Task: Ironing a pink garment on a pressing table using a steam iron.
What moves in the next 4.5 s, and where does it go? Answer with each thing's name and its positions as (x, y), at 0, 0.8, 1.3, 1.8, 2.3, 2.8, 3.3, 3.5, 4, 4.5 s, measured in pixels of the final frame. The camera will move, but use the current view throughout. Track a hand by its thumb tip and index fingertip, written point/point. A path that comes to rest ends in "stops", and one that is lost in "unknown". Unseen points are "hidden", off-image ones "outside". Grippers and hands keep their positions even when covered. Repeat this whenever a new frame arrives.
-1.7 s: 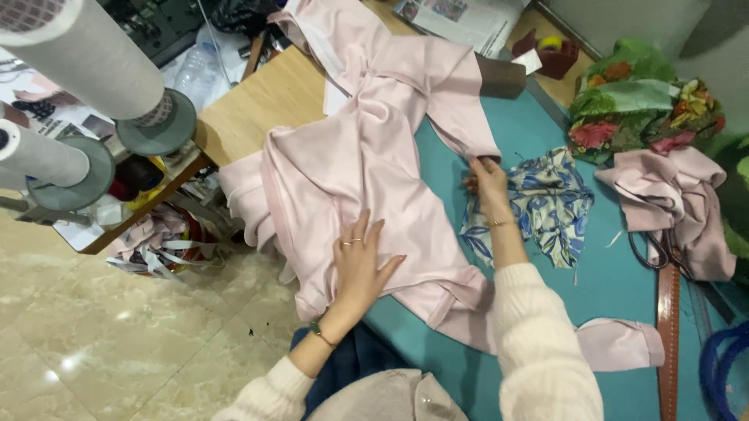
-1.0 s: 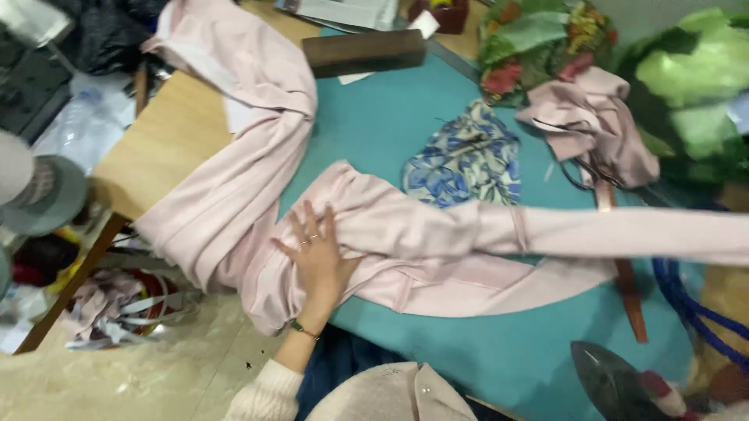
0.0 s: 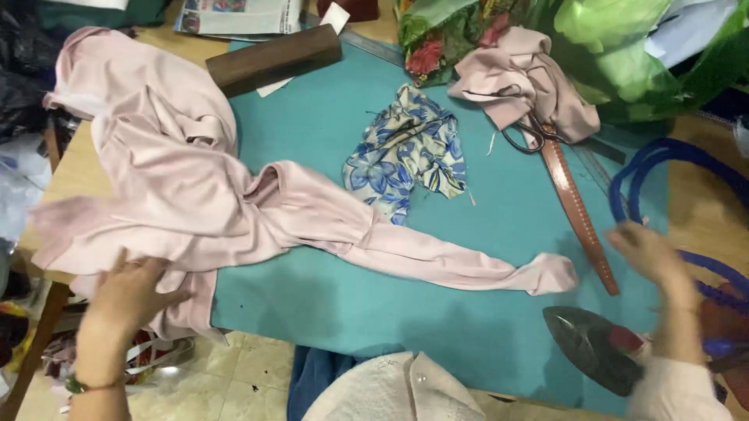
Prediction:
pink satin long-sleeved garment: (199, 205) (197, 201) (229, 198) (216, 204) (218, 198) (209, 201) (200, 205) (194, 224) (208, 242) (199, 227)
blue and white floral fabric piece: (406, 150) (444, 48) (440, 78) stops
left hand: (191, 289)/(168, 261) (322, 248)/(329, 229) (290, 227)/(291, 227) (306, 244)/(311, 239) (322, 223)/(326, 210) (310, 231)/(308, 229) (224, 236)/(201, 236) (271, 275)/(265, 265) (291, 322)/(286, 311) (292, 279)/(292, 269)
right hand: (607, 233)/(607, 234) (516, 65)/(528, 40) (555, 276)/(569, 281) (561, 394)/(563, 374) (593, 378)/(591, 369) (628, 389)/(630, 385) (610, 351)/(604, 350) (558, 337)/(560, 343) (664, 351)/(658, 355) (659, 299)/(659, 288)

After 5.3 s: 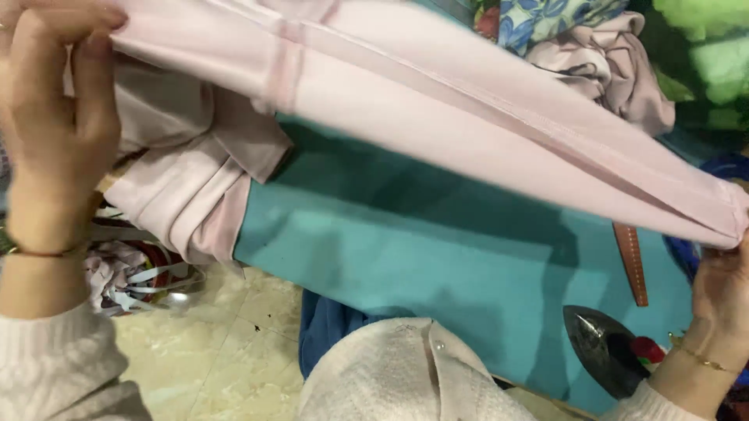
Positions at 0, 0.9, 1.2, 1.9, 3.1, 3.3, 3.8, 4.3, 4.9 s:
pink satin long-sleeved garment: (234, 88) (247, 154) (242, 153) (253, 158) (247, 156) (248, 151) (247, 145) (249, 153) (245, 152)
left hand: (97, 34)/(116, 35) (348, 263)/(344, 241) (340, 267)/(319, 233) (340, 271)/(326, 235) (335, 267)/(324, 234) (337, 262)/(324, 235) (408, 285)/(407, 249) (411, 226)/(406, 217) (420, 233)/(421, 216)
right hand: (736, 229)/(737, 206) (473, 260)/(473, 247) (337, 200)/(337, 188) (328, 175)/(339, 172) (318, 187)/(326, 178) (323, 183)/(332, 167) (493, 297)/(507, 272) (550, 289)/(561, 277) (542, 285)/(546, 268)

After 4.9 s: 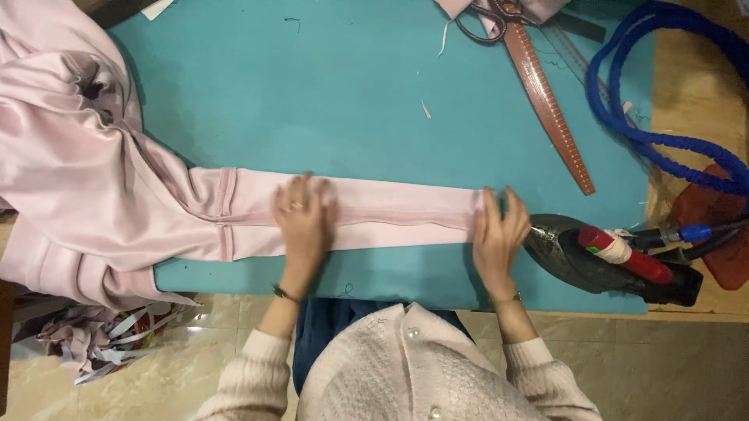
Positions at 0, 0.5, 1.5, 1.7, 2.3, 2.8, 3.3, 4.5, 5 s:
steam iron with red handle: (611, 260) (611, 260) (527, 236) (508, 234) (401, 218) (338, 212) (310, 214) (392, 221) (449, 230)
left hand: (340, 202)/(332, 184) (364, 256)/(347, 217) (442, 254)/(434, 221) (393, 242)/(374, 213) (275, 239)/(242, 211) (247, 246)/(223, 217) (210, 234)/(208, 218) (299, 239)/(281, 214) (294, 240)/(278, 215)
right hand: (477, 212)/(477, 193) (463, 245)/(473, 209) (510, 243)/(520, 220) (487, 245)/(500, 221) (357, 235)/(376, 211) (286, 231)/(303, 201) (248, 232)/(270, 202) (345, 236)/(367, 208) (409, 235)/(426, 206)

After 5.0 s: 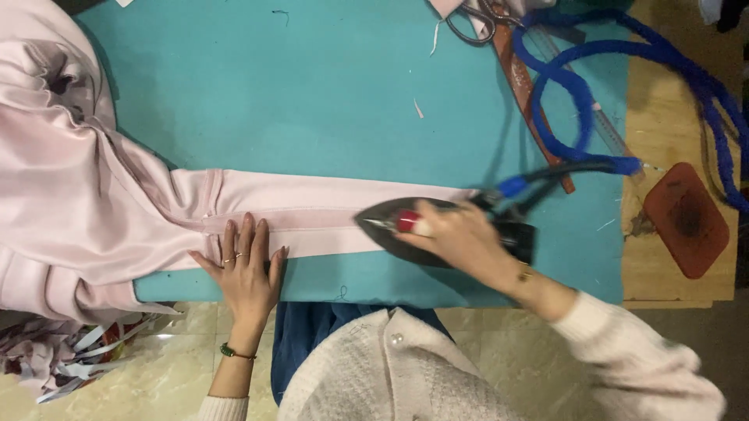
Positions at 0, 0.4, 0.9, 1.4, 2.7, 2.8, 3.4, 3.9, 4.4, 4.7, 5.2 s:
pink satin long-sleeved garment: (99, 175) (99, 175) (99, 175) (99, 175) (99, 175) (99, 175) (99, 175) (99, 175) (102, 181) (94, 185) (90, 192)
steam iron with red handle: (439, 233) (512, 234) (482, 232) (332, 233) (497, 240) (500, 242) (507, 242) (586, 254) (607, 265) stops
left hand: (283, 247)/(266, 222) (358, 254)/(351, 220) (341, 248)/(329, 219) (247, 255)/(216, 236) (325, 246)/(315, 223) (340, 240)/(332, 218) (367, 237)/(364, 218) (459, 236)/(460, 217) (474, 237)/(471, 226) (427, 248)/(426, 230) (380, 238)/(386, 235)
right hand: (402, 241)/(419, 211) (497, 236)/(522, 223) (459, 246)/(480, 226) (302, 247)/(328, 218) (478, 239)/(501, 221) (481, 241)/(504, 224) (480, 243)/(502, 220) (567, 245)/(591, 237) (492, 257)/(513, 219) (448, 244)/(443, 222) (453, 175)/(454, 177)

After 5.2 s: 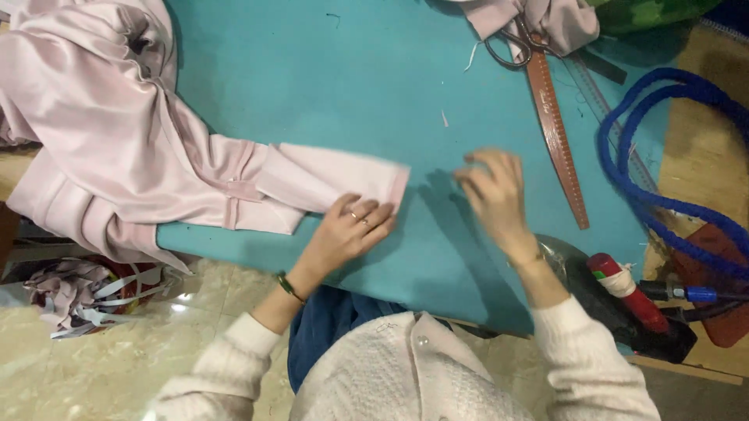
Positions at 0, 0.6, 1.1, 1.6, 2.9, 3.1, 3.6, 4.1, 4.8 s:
steam iron with red handle: (614, 298) (595, 292) (421, 245) (416, 241) (520, 263) (520, 263) (520, 263) (493, 266) (440, 250)
left hand: (384, 223)/(390, 221) (372, 267)/(371, 244) (366, 265)/(369, 253) (366, 266)/(363, 260) (363, 208)/(356, 201) (342, 167)/(338, 139) (376, 255)/(381, 246) (383, 263)/(384, 230) (353, 237)/(354, 220)
right hand: (465, 174)/(465, 176) (586, 285)/(593, 272) (409, 245)/(423, 222) (398, 250)/(418, 233) (366, 245)/(389, 193) (371, 189)/(372, 177) (466, 223)/(467, 198) (487, 272)/(507, 250) (418, 253)/(450, 244)

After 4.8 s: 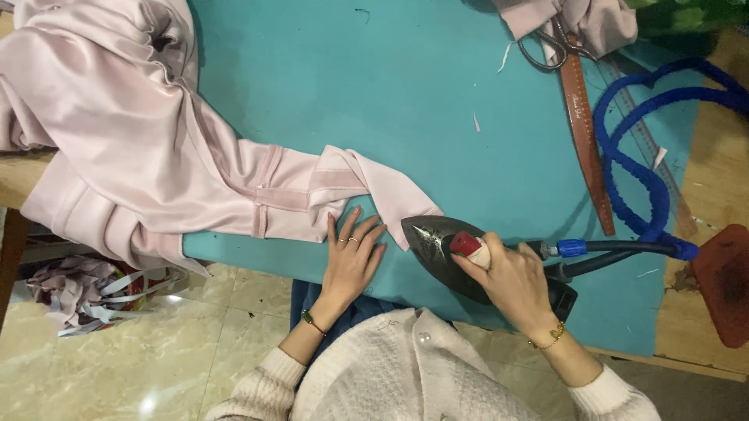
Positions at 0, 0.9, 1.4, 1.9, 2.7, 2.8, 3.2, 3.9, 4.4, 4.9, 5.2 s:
pink satin long-sleeved garment: (170, 140) (158, 148) (143, 158) (162, 145) (157, 133) (160, 127) (142, 127) (170, 136) (176, 134) (190, 137) (128, 131)
steam iron with red handle: (482, 262) (589, 278) stops
left hand: (384, 243)/(385, 226) (414, 231)/(424, 229) (334, 228)/(338, 218) (187, 221)/(135, 206) (295, 185)/(293, 165) (292, 178)/(290, 163) (242, 177)/(245, 173) (318, 114)/(327, 109) (292, 192)/(261, 164) (141, 182)/(124, 179) outside
right hand: (455, 263)/(486, 252) (560, 266)/(606, 225) (568, 183)/(567, 173) (416, 192)/(419, 167) (418, 189)/(426, 155) (418, 198)/(421, 165) (443, 195)/(446, 191) (511, 129)/(525, 103) (456, 163)/(460, 153) (393, 126)/(399, 110) (420, 262)/(434, 269)

